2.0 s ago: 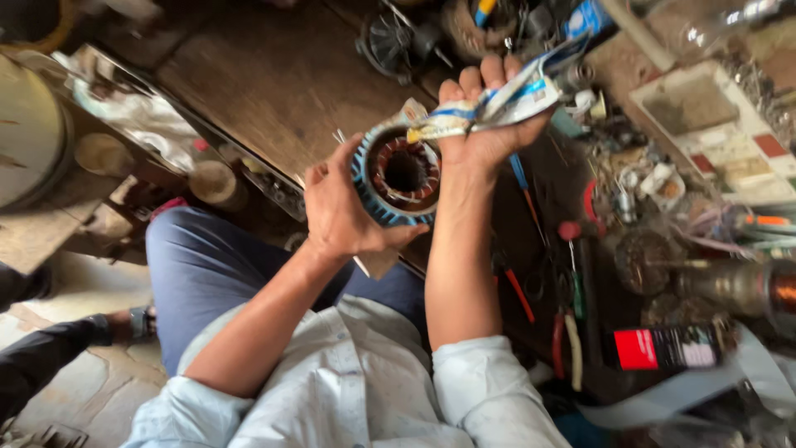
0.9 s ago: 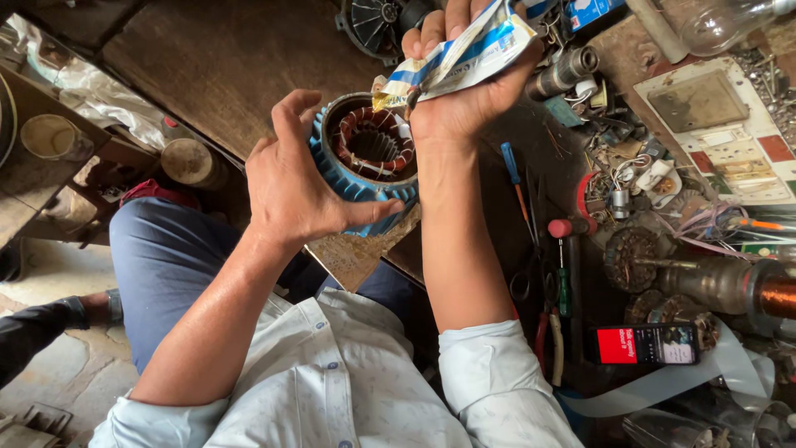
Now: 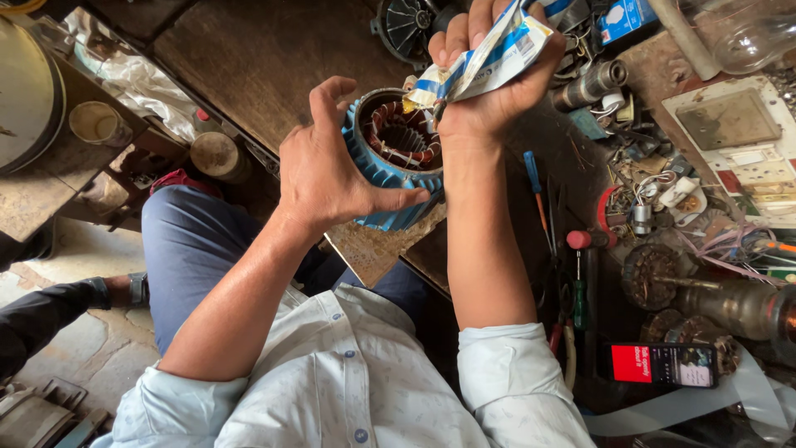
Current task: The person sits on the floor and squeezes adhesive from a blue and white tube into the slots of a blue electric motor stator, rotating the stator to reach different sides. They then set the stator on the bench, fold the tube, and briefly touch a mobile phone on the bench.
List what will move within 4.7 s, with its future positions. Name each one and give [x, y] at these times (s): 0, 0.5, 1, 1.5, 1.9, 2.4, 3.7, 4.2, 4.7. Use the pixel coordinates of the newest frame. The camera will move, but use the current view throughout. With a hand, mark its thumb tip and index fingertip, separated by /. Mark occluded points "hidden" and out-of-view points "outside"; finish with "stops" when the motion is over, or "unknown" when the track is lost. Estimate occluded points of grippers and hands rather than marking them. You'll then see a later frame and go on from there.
blue and white adhesive pouch: [488, 60] [483, 61] [481, 61] [482, 66] [489, 70] [498, 69] [497, 66] [505, 70] [514, 74]
right hand: [565, 31]/[500, 39] [557, 26]/[494, 36] [568, 32]/[488, 37] [573, 35]/[488, 42] [577, 42]/[491, 51] [580, 42]/[506, 49] [554, 26]/[507, 39] [559, 33]/[513, 47] [566, 38]/[521, 53]

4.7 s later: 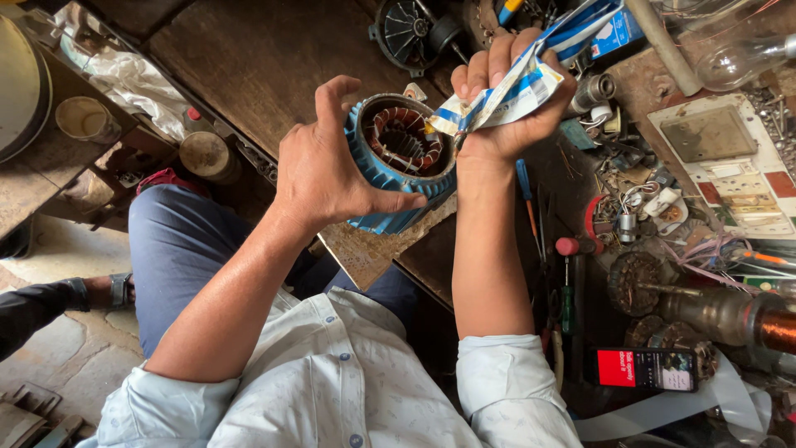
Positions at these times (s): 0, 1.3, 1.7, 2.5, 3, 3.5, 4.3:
blue electric motor stator: [399, 156] [388, 177] [377, 188] [401, 218] [408, 224] [409, 220] [400, 213]
blue and white adhesive pouch: [512, 90] [541, 167] [518, 203] [537, 280] [529, 286] [528, 279] [525, 272]
left hand: [420, 198]/[346, 79] [399, 238]/[339, 125] [385, 260]/[327, 134] [365, 275]/[380, 156] [373, 276]/[394, 169] [371, 268]/[395, 166] [372, 255]/[389, 160]
right hand: [563, 58]/[519, 70] [582, 164]/[545, 153] [551, 231]/[530, 191] [564, 291]/[551, 258] [568, 287]/[543, 268] [562, 281]/[539, 263] [572, 295]/[537, 260]

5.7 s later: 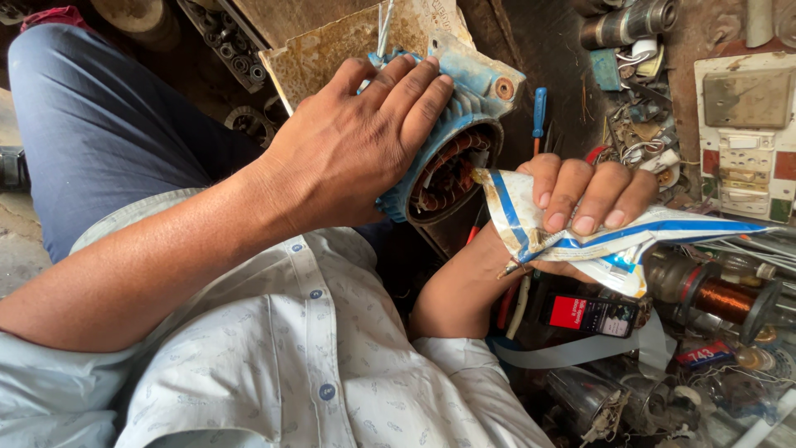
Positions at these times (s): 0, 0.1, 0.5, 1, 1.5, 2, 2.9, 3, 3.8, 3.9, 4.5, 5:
blue electric motor stator: [433, 144] [434, 143] [435, 140] [436, 140] [436, 139] [426, 112] [395, 119] [383, 121] [343, 131] [342, 130] stops
blue and white adhesive pouch: [591, 234] [593, 233] [594, 227] [592, 222] [589, 217] [587, 213] [550, 204] [532, 205] [477, 211] [478, 210] [472, 204] [463, 202]
left hand: [383, 190]/[441, 71] [380, 192]/[439, 70] [380, 189]/[440, 68] [382, 183]/[441, 69] [377, 192]/[439, 70] [384, 191]/[404, 24] [367, 206]/[379, 28] [355, 208]/[371, 34] [319, 218]/[330, 43] [318, 218]/[330, 42] [317, 218]/[332, 37] [309, 218]/[326, 36]

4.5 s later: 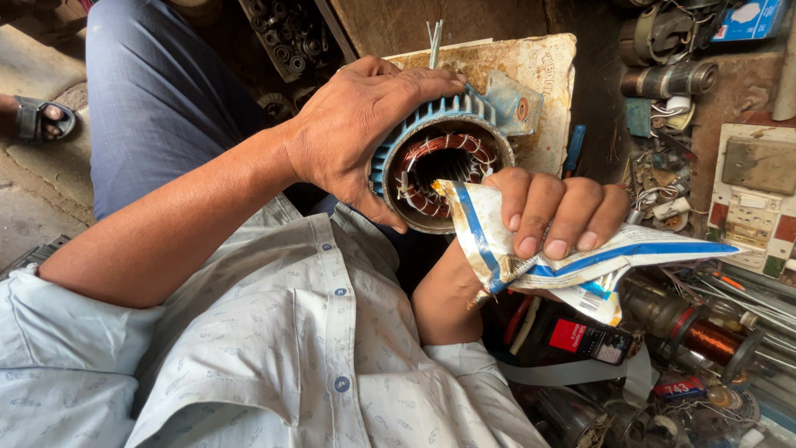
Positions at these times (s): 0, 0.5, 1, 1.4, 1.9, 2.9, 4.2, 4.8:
blue electric motor stator: [443, 162] [438, 161] [441, 163] [448, 160] [448, 159] [469, 156] [485, 138] [489, 133]
blue and white adhesive pouch: [566, 253] [559, 250] [559, 259] [567, 266] [568, 266] [587, 262] [632, 121] [649, 119]
left hand: [399, 237]/[454, 84] [390, 237]/[449, 83] [397, 237]/[455, 83] [405, 233]/[460, 85] [405, 235]/[460, 84] [429, 224]/[478, 82] [482, 197]/[472, 56] [492, 191]/[482, 47]
right hand: [631, 256]/[587, 243] [625, 258]/[579, 243] [617, 285]/[580, 253] [630, 268]/[587, 259] [627, 279]/[588, 257] [644, 277]/[606, 252] [710, 116]/[647, 112] [733, 93]/[677, 96]

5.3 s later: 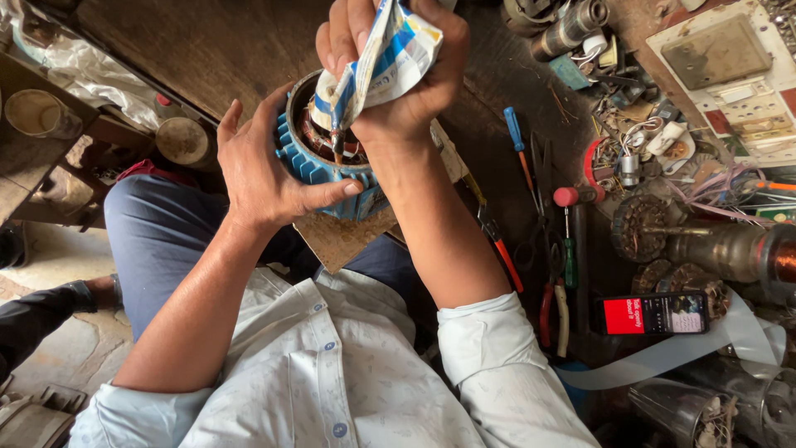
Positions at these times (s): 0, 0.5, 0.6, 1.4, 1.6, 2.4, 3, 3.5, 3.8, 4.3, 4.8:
blue electric motor stator: [333, 147] [333, 145] [332, 142] [330, 133] [328, 132] [323, 129] [321, 129] [350, 146] [347, 158] [337, 170] [347, 180]
blue and white adhesive pouch: [379, 62] [374, 51] [372, 51] [374, 34] [371, 33] [372, 16] [380, 20] [488, 119] [471, 166] [506, 191] [502, 200]
left hand: [362, 192]/[293, 86] [359, 185]/[289, 83] [358, 183]/[288, 82] [355, 175]/[285, 78] [354, 174]/[285, 76] [348, 171]/[279, 71] [349, 173]/[280, 72] [363, 223]/[288, 100] [359, 233]/[287, 105] [354, 260]/[259, 129] [452, 195]/[458, 195]
right hand: [435, 6]/[380, 37] outside/[373, 32] outside/[371, 29] outside/[369, 14] outside/[369, 14] outside outside [548, 114]/[502, 100] [523, 167]/[486, 154] [564, 209]/[534, 165] [506, 205]/[500, 162]

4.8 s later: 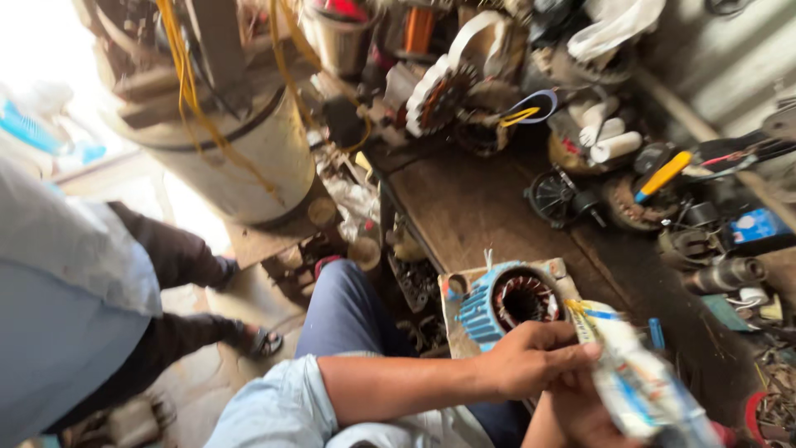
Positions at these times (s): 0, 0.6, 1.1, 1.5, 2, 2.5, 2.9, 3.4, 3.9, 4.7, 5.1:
blue and white adhesive pouch: [641, 380] [624, 428] outside [667, 416] [558, 327] [558, 325] [557, 363] [580, 403] [509, 378] [540, 436] [670, 378]
left hand: [596, 350]/[598, 360] [608, 411]/[619, 403] [599, 405]/[606, 407] [549, 377]/[547, 306] [519, 377]/[482, 275] [512, 371]/[478, 272] [511, 368]/[477, 274] [506, 375]/[477, 278] [513, 370]/[479, 278] [484, 375]/[456, 278] [411, 316]/[400, 294]
right hand: [644, 390]/[642, 350] [619, 433]/[615, 399] outside outside/[724, 397] [573, 357]/[559, 294] [576, 367]/[542, 275] [571, 374]/[553, 295] [630, 421]/[622, 346] [515, 394]/[563, 342] [570, 417]/[561, 383] [752, 398]/[762, 394]

